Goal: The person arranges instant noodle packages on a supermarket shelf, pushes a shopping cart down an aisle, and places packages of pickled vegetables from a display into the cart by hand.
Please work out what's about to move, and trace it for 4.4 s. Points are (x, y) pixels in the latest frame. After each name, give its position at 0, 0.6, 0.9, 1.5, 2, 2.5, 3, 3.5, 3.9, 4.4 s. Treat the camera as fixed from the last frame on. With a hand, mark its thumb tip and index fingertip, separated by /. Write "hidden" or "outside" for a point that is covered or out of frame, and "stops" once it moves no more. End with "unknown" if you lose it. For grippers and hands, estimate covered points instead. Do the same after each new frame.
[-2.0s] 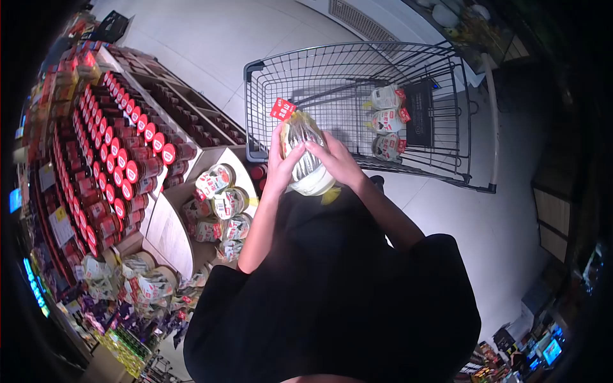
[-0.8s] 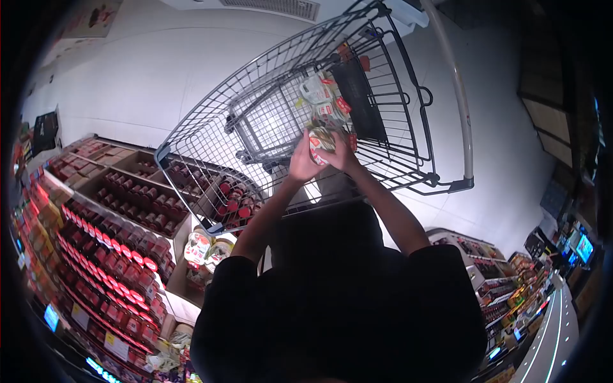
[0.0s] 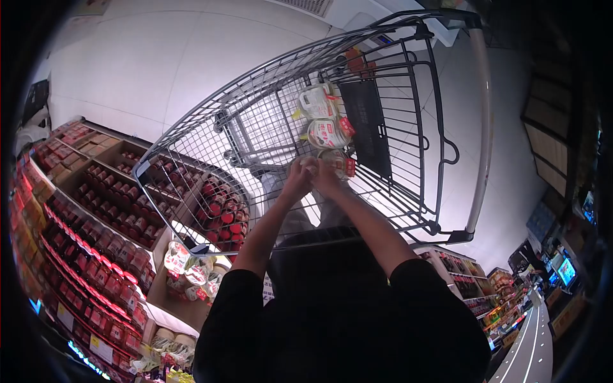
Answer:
pickled vegetable pouch bundle: (310, 168) (306, 187) stops
left hand: (313, 182)/(312, 158) (277, 208)/(273, 190) (248, 225)/(241, 211) (220, 257)/(217, 248) (246, 284)/(239, 276) (250, 299)/(243, 292) (231, 317)/(227, 312) (204, 345)/(201, 345) (204, 315)/(201, 313) (190, 284)/(176, 284)
right hand: (307, 174)/(315, 160) (324, 183)/(329, 168) (298, 193)/(302, 191) (251, 258)/(254, 250) (241, 260)/(239, 257) (226, 283)/(224, 280) (222, 311)/(220, 307) (200, 321)/(197, 317) (196, 291)/(189, 285) (199, 279)/(184, 269)

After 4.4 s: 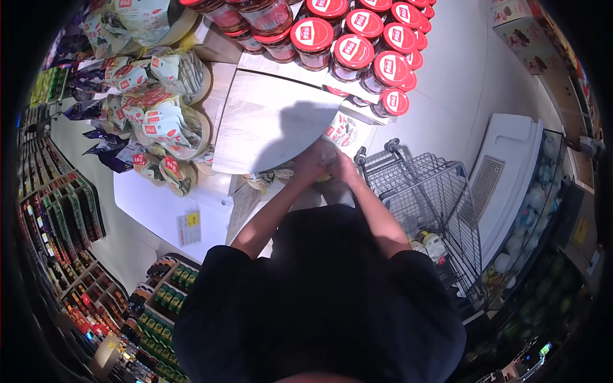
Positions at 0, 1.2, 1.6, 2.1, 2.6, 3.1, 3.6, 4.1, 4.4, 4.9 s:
pickled vegetable pouch bundle: (339, 130) (339, 130) (343, 131) (347, 135) (357, 161) (318, 205) (322, 269) (359, 308) (391, 341) (394, 343)
left hand: (329, 164)/(321, 136) (331, 164)/(320, 143) (337, 138)/(322, 125) (360, 141)/(348, 121) (359, 178)/(359, 148) (300, 219)/(312, 202) (302, 287)/(316, 262) (333, 324)/(364, 292) (376, 360)/(403, 338) (387, 360)/(404, 344)
right hand: (326, 170)/(332, 145) (333, 168)/(335, 150) (353, 136)/(361, 131) (354, 139)/(351, 128) (364, 168)/(363, 157) (346, 225)/(358, 199) (353, 297)/(363, 268) (375, 331)/(373, 309) (397, 351)/(398, 334) (398, 348)/(398, 336)

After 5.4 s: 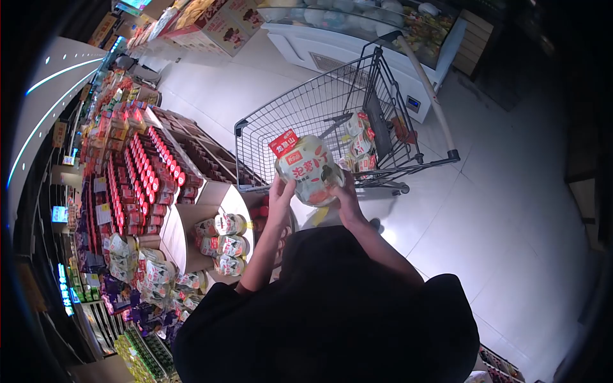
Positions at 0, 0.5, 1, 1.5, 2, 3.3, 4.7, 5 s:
pickled vegetable pouch bundle: (310, 170) (297, 146) (302, 126) (323, 126) (334, 136) (341, 139) (333, 145) (333, 145)
left hand: (294, 181)/(291, 168) (305, 158)/(300, 147) (307, 139)/(304, 126) (324, 137)/(327, 126) (333, 145)/(340, 134) (335, 151)/(344, 133) (279, 182)/(277, 173) (274, 212)/(273, 206)
right hand: (331, 188)/(336, 169) (301, 173)/(323, 144) (303, 140)/(309, 133) (330, 135)/(337, 136) (340, 144)/(345, 147) (350, 153)/(351, 155) (294, 183)/(299, 180) (293, 183)/(297, 178)

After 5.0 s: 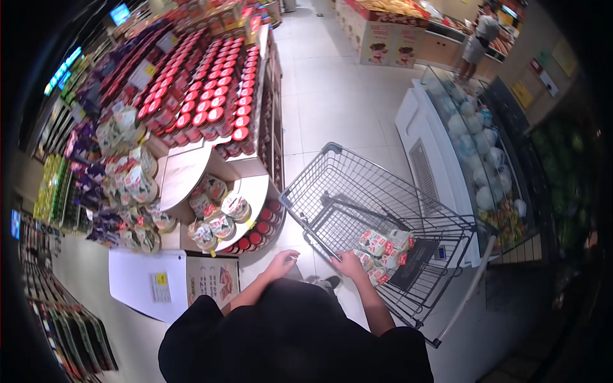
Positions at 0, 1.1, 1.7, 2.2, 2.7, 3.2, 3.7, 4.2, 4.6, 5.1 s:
pickled vegetable pouch bundle: (236, 207) (236, 207) (237, 209) (242, 209) (208, 203) (204, 237) (210, 256) (263, 280) (306, 291) (327, 276)
left hand: (295, 261)/(298, 254) (216, 244)/(216, 239) (232, 212)/(230, 219) (227, 207)/(226, 209) (193, 214)/(196, 202) (181, 239)/(203, 225) (185, 249)/(210, 239) (240, 264)/(270, 259) (286, 277)/(310, 273) (316, 253)/(334, 259)
right hand: (332, 258)/(336, 254) (285, 228)/(291, 210) (233, 205)/(238, 193) (239, 203)/(244, 201) (195, 198)/(197, 198) (166, 224)/(171, 222) (179, 237)/(182, 216) (266, 292)/(269, 291) (334, 310)/(336, 304) (354, 293)/(383, 268)

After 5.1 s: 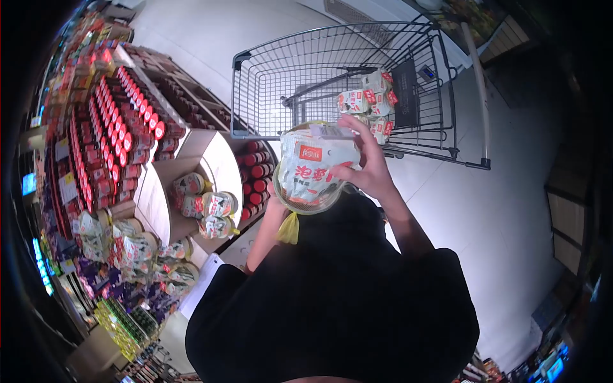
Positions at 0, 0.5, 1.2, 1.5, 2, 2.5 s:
pickled vegetable pouch bundle: (315, 169) (300, 106) (323, 78) (341, 64) (352, 70) (353, 74)
left hand: (282, 157)/(310, 147) (274, 101)/(299, 105) (307, 71)/(315, 78) (325, 62)/(332, 69) (338, 70)/(341, 76) (339, 72)/(330, 78)
right hand: (333, 168)/(347, 116) (301, 112)/(323, 87) (322, 84)/(344, 77) (341, 66)/(358, 64) (351, 69)/(363, 67) (359, 80)/(370, 72)

